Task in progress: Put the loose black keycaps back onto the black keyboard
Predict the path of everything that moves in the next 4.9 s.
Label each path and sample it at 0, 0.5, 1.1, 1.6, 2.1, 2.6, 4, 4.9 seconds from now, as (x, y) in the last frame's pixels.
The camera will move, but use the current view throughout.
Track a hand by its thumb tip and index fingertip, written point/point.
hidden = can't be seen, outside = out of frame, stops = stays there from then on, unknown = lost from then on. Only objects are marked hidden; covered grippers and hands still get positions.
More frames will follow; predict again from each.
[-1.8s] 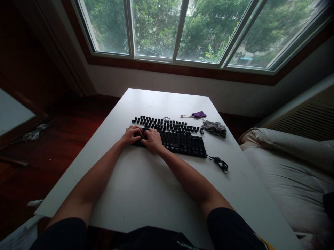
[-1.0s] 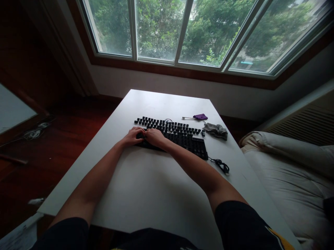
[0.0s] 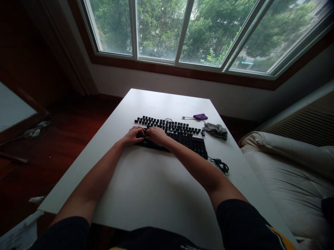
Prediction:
crumpled grey cloth: (216, 130) (216, 130) (216, 130) (216, 130) (216, 130) (216, 130) (223, 132) (218, 132)
small thin metal tool: hidden hidden hidden hidden hidden hidden (207, 122) (151, 125)
left hand: (143, 139)/(144, 136) (143, 139)/(144, 137) (143, 139)/(143, 137) (143, 139)/(143, 136) (143, 137)/(145, 135) (144, 136)/(147, 137) (140, 132)/(144, 131) (140, 131)/(143, 132)
right hand: (147, 138)/(148, 136) (146, 139)/(147, 137) (147, 138)/(147, 138) (147, 138)/(147, 137) (166, 136)/(167, 138) (166, 141)/(166, 142) (207, 124)/(209, 123) (150, 127)/(153, 126)

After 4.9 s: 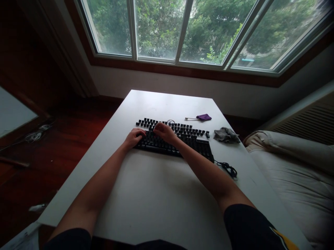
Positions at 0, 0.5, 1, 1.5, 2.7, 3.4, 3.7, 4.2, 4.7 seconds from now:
small thin metal tool: (154, 129) (146, 131) (148, 135) (149, 134) (155, 133) (156, 134) stops
left hand: (142, 136)/(146, 136) (142, 136)/(145, 136) (146, 140)/(147, 138) (146, 141)/(147, 140) (150, 139)/(153, 134) (152, 139)/(154, 136) (153, 141)/(155, 136) stops
right hand: (153, 131)/(156, 130) (146, 133)/(148, 132) (148, 139)/(147, 138) (150, 137)/(150, 137) (155, 131)/(157, 134) (157, 130)/(159, 132) (158, 130)/(159, 132) (158, 130)/(160, 132) (161, 130)/(162, 131)

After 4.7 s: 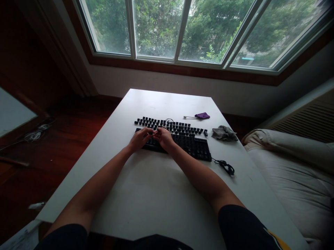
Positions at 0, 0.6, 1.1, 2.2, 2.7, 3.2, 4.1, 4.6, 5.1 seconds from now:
left hand: (151, 136)/(153, 133) (150, 137)/(153, 132) (149, 135)/(150, 130) (148, 130)/(149, 128) stops
right hand: (158, 128)/(159, 129) (158, 129)/(158, 129) (162, 124)/(162, 126) (152, 133)/(152, 129) (150, 134)/(153, 130) (151, 133)/(154, 132) (148, 136)/(152, 132) stops

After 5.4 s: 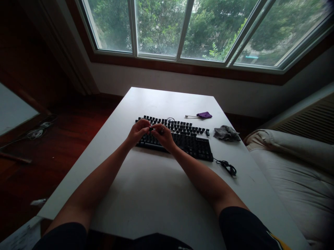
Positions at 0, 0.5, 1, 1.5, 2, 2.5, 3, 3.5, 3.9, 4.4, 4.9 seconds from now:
right hand: (152, 132)/(152, 129) (157, 127)/(154, 128) (157, 127)/(154, 128) (157, 127)/(154, 128) (156, 128)/(154, 127) (155, 129)/(155, 126) (153, 131)/(155, 127) stops

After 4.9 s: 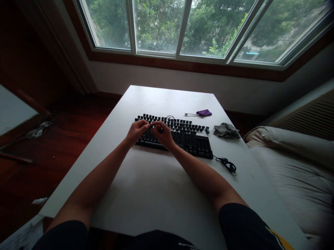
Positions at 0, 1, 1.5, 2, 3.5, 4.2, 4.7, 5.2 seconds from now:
small thin metal tool: (156, 126) (150, 132) (147, 134) (148, 133) (146, 133) (147, 137) (147, 138) (157, 128)
black keycap: (151, 126) (145, 130) (144, 131) (144, 131) (144, 130) hidden hidden hidden
left hand: (150, 125)/(149, 128) (144, 133)/(144, 133) (143, 135)/(143, 134) (143, 135)/(143, 134) (145, 135)/(144, 135) (143, 135)/(145, 135) (143, 135)/(144, 135) (143, 135)/(147, 136)
right hand: (151, 130)/(152, 126) (148, 135)/(149, 134) (146, 136)/(147, 135) (147, 135)/(148, 135) (148, 138)/(148, 136) (152, 139)/(148, 137) (152, 140)/(147, 137) (157, 129)/(155, 129)

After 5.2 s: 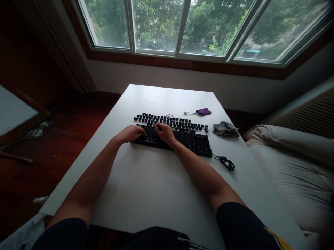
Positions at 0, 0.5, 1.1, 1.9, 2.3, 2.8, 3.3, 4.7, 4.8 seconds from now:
small thin metal tool: (156, 126) (156, 126) (155, 127) (154, 127) (154, 125) (151, 125) (146, 127) (152, 127) (152, 127)
left hand: (142, 134)/(145, 135) (144, 137)/(148, 138) (144, 135)/(146, 137) (144, 134)/(149, 134) (146, 136)/(149, 135) (144, 138)/(146, 133) (144, 137)/(146, 132) (148, 132)/(150, 129) (148, 132)/(151, 129)
right hand: (156, 128)/(154, 127) (156, 127)/(155, 128) (156, 128)/(154, 128) (155, 129)/(153, 129) (155, 125)/(154, 128) (151, 126)/(150, 128) (145, 130)/(147, 132) (154, 124)/(153, 127) (155, 124)/(154, 127)

